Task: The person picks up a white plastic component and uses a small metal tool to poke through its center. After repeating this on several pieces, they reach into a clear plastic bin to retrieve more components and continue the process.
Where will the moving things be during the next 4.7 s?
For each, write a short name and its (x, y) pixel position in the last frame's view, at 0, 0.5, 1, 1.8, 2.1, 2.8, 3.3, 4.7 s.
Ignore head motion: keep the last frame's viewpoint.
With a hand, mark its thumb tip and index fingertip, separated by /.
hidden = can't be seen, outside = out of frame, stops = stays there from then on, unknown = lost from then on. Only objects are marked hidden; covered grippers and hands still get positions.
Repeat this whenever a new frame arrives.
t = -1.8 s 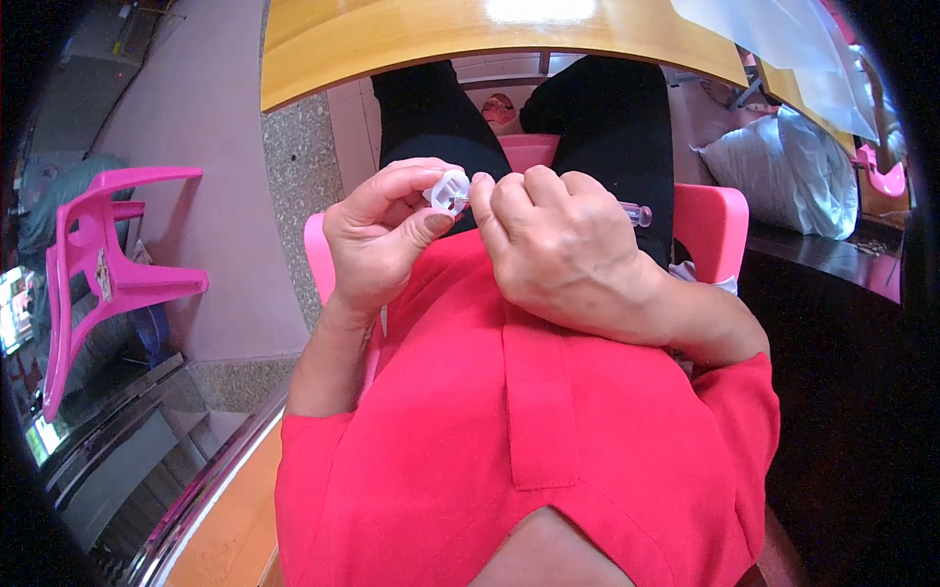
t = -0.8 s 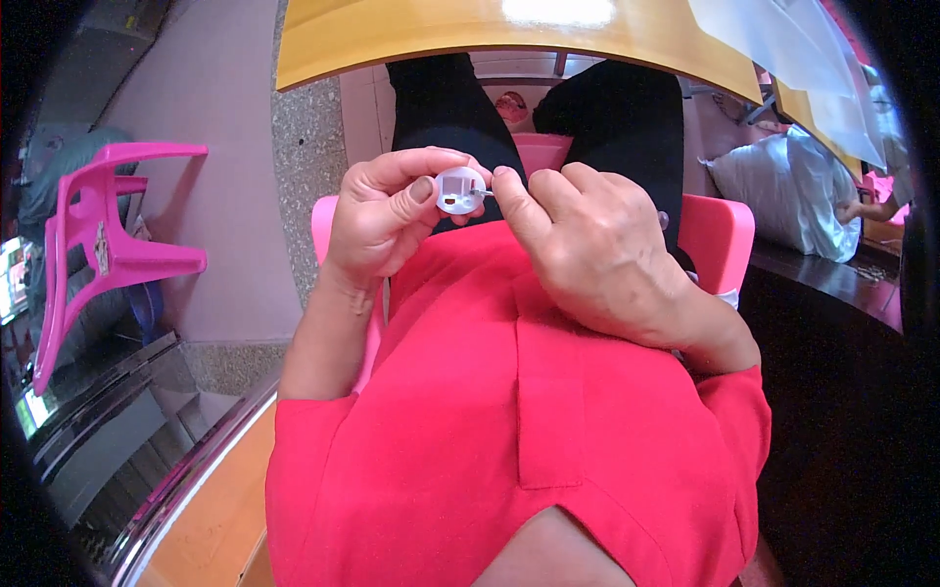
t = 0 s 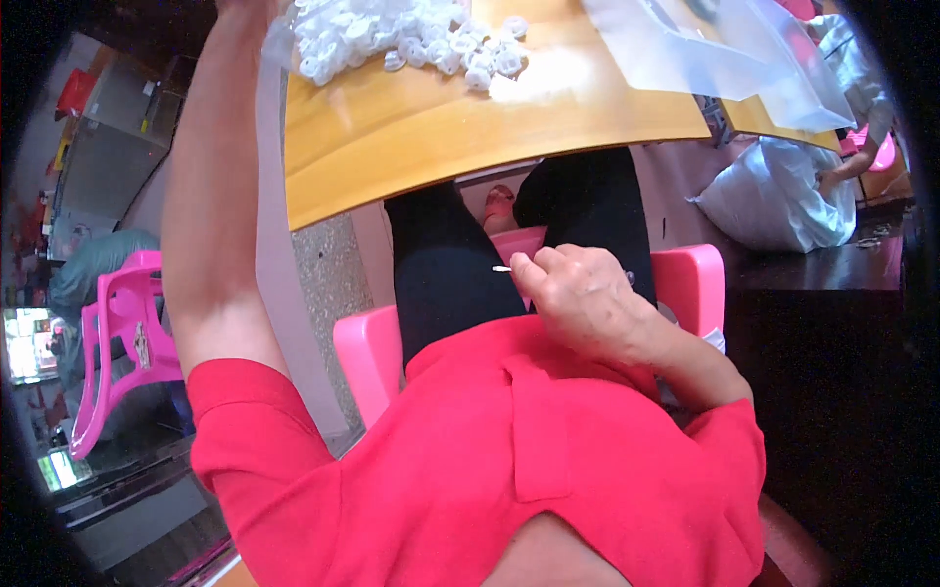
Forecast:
small metal tool with clear handle: (561, 274) (564, 269) (551, 258) (493, 246) (496, 256) (513, 297) stops
white round plastic component: hidden hidden (403, 111) (457, 270) (459, 264) (445, 276) (448, 281) (454, 272)
left hand: outside (399, 60)/(398, 42) (400, 107)/(402, 109) (450, 283)/(452, 249) (445, 275)/(443, 246) (438, 295)/(439, 250) (443, 299)/(442, 255) (431, 273)/(447, 248)
right hand: (536, 289)/(536, 275) (540, 284)/(540, 273) (528, 267)/(522, 257) (469, 252)/(464, 241) (473, 261)/(466, 251) (496, 301)/(479, 282) (492, 301)/(476, 283) (506, 297)/(487, 266)

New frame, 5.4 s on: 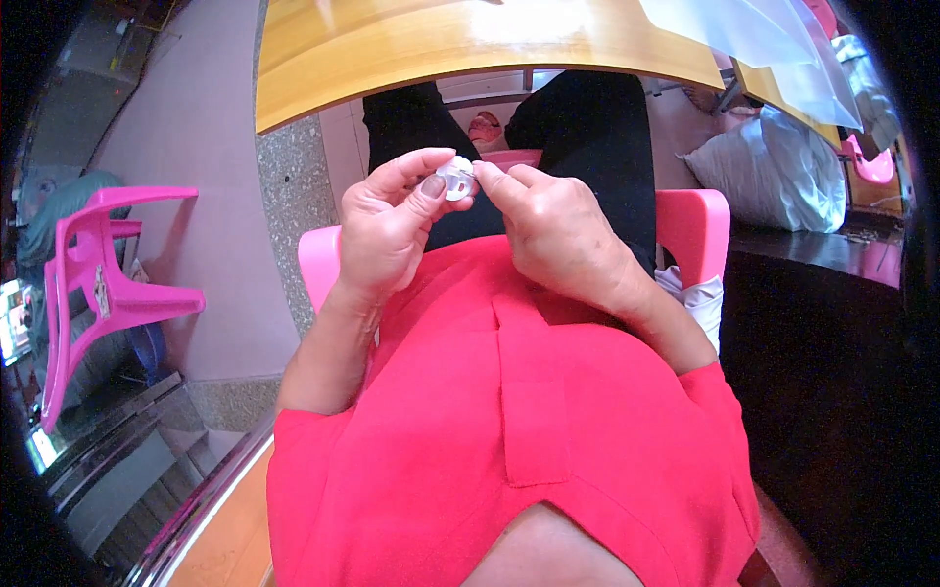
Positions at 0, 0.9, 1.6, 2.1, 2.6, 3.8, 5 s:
small metal tool with clear handle: (526, 203) (549, 202) (550, 203) (535, 200) (520, 205) (545, 220) (543, 202)
left hand: (437, 181)/(449, 152) (430, 178)/(451, 154) (455, 197)/(465, 172) (447, 183)/(456, 158) (440, 174)/(445, 142) (464, 191)/(472, 173) (435, 176)/(453, 159)
right hand: (510, 209)/(487, 170) (535, 213)/(513, 190) (524, 214)/(506, 199) (518, 207)/(502, 199) (497, 196)/(475, 193) (499, 225)/(499, 207) (508, 215)/(493, 175)

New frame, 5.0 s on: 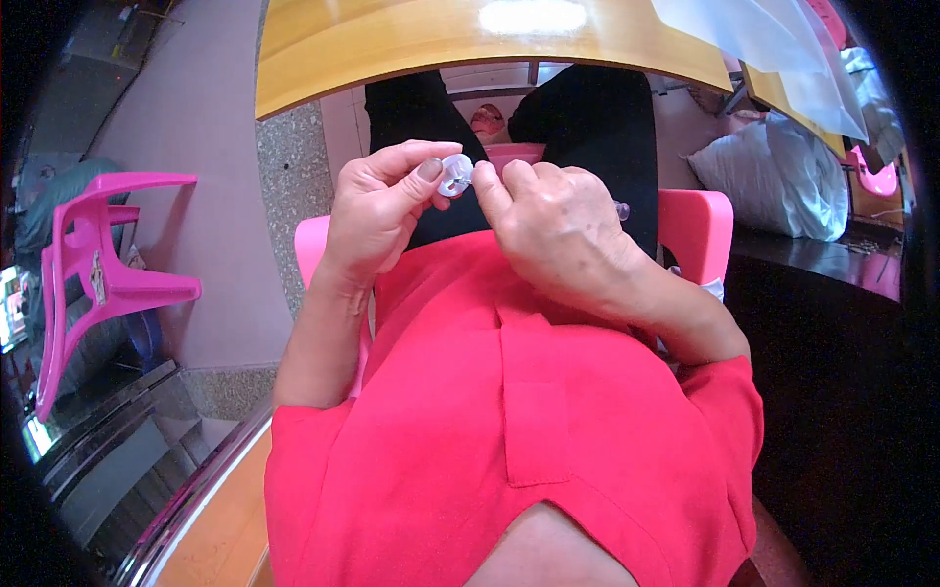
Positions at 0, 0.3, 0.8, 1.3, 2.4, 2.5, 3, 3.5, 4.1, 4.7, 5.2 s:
small metal tool with clear handle: (546, 197) (546, 195) (542, 197) (549, 171) (579, 200) (582, 199) (568, 203) (549, 131) (522, 165) (525, 206) (524, 194)
white round plastic component: hidden hidden hidden hidden hidden hidden hidden (481, 117) (447, 154) (456, 162) (454, 164)
left hand: (437, 166)/(456, 150) (440, 167)/(459, 154) (449, 173)/(460, 164) (418, 150)/(442, 138) unknown
right hand: (510, 208)/(496, 167) (504, 205)/(500, 176) (491, 213)/(498, 196) (539, 188)/(521, 173) (561, 209)/(552, 200) (562, 204)/(552, 194) (545, 212)/(538, 204) (512, 129)/(502, 111) (505, 168)/(481, 142) (504, 209)/(487, 180) (504, 202)/(485, 182)

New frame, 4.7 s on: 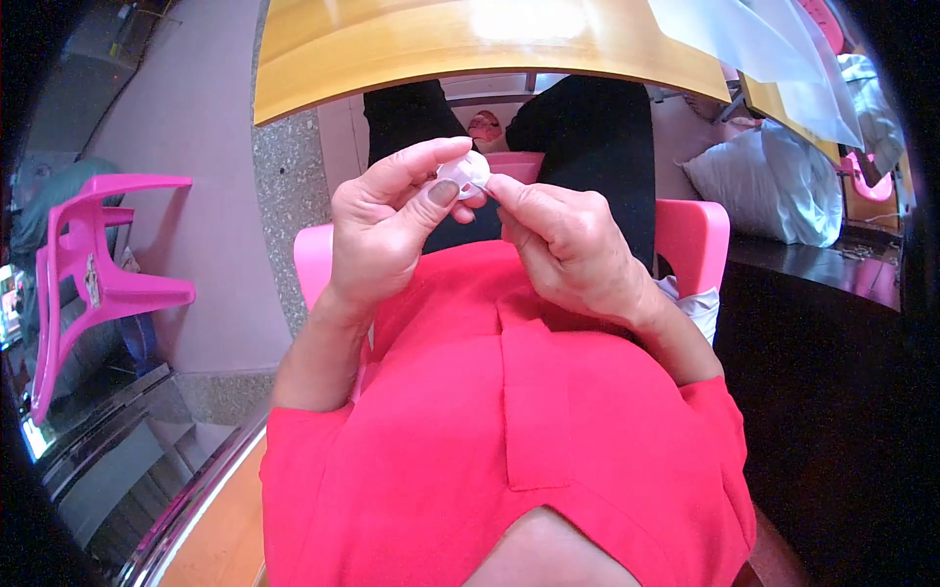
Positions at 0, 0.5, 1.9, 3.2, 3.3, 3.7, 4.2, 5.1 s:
small metal tool with clear handle: (532, 220) (531, 208) (547, 213) (566, 215) (565, 213) (563, 212) (547, 208) (533, 220)
white round plastic component: (464, 175) (463, 177) (476, 180) (489, 185) (487, 184) (487, 190) (479, 169) (471, 169)
left hand: (451, 188)/(462, 142) (447, 184)/(462, 144) (468, 186)/(473, 149) (484, 205)/(493, 161) (483, 204)/(492, 163) (478, 206)/(490, 166) (471, 185)/(479, 145) (472, 194)/(468, 147)
right hand: (511, 222)/(495, 193) (511, 215)/(493, 195) (521, 218)/(514, 178) (548, 227)/(532, 201) (543, 221)/(529, 202) (539, 222)/(528, 212) (533, 209)/(520, 195) (507, 216)/(502, 209)

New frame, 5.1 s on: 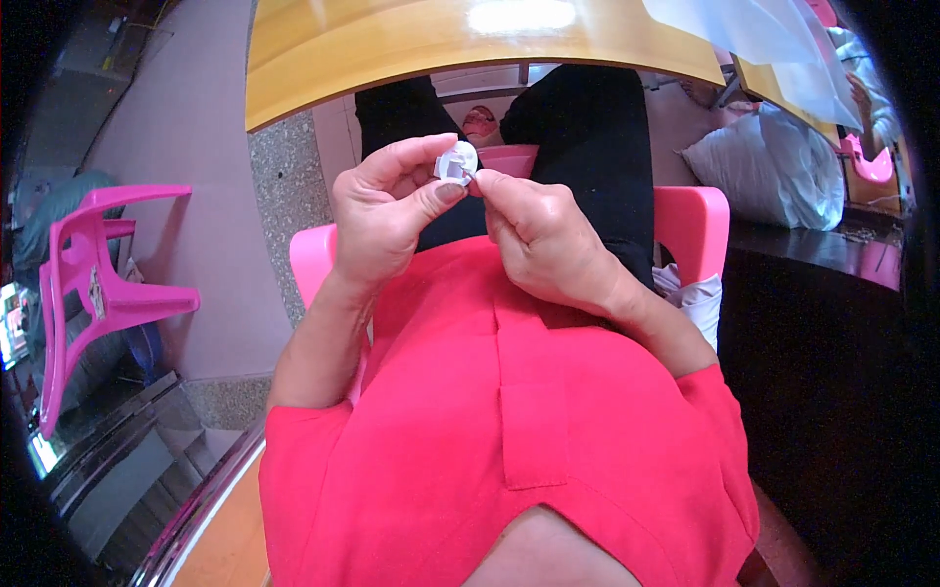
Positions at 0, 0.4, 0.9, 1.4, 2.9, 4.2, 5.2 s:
small metal tool with clear handle: (521, 213) (545, 226) (550, 206) (548, 206) (547, 227) (547, 202) (557, 200)
white round plastic component: (455, 164) (469, 181) (461, 166) (468, 179) (473, 200) (464, 170) (480, 182)
left hand: (457, 189)/(451, 143) (472, 200)/(477, 164) (452, 177)/(462, 137) (457, 182)/(479, 156) (465, 186)/(479, 176) (444, 160)/(461, 145) (464, 171)/(479, 158)
right hand: (494, 209)/(490, 203) (513, 225)/(511, 204) (531, 217)/(520, 197) (523, 220)/(511, 205) (493, 237)/(505, 227) (503, 209)/(505, 198) (522, 212)/(527, 205)

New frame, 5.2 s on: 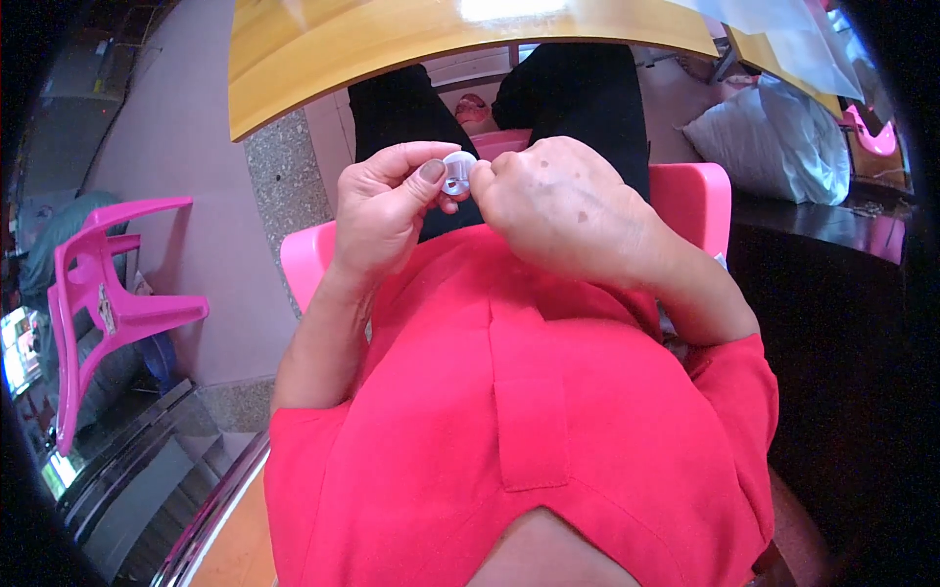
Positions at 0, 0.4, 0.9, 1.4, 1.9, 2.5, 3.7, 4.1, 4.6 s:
small metal tool with clear handle: (540, 185) (543, 195) (546, 165) (542, 183) (572, 168) (572, 155) (522, 231) (517, 224) (504, 192)
white round plastic component: (458, 173) (460, 189) (426, 147) (426, 144) hidden hidden hidden hidden hidden
white round plastic component: hidden hidden hidden hidden hidden hidden (420, 204) (419, 202) (413, 169)
left hand: (441, 163)/(456, 149) (453, 177)/(466, 168) (398, 135)/(428, 122) (397, 135)/(426, 123) outside outside (414, 225)/(413, 172) (411, 218)/(416, 172) (398, 177)/(407, 140)
right hand: (504, 201)/(510, 192) (496, 213)/(506, 203) (523, 184)/(519, 165) (510, 187)/(507, 175) (548, 177)/(544, 164) (542, 161)/(535, 146) (494, 230)/(452, 200) (493, 222)/(448, 197) (474, 194)/(446, 176)

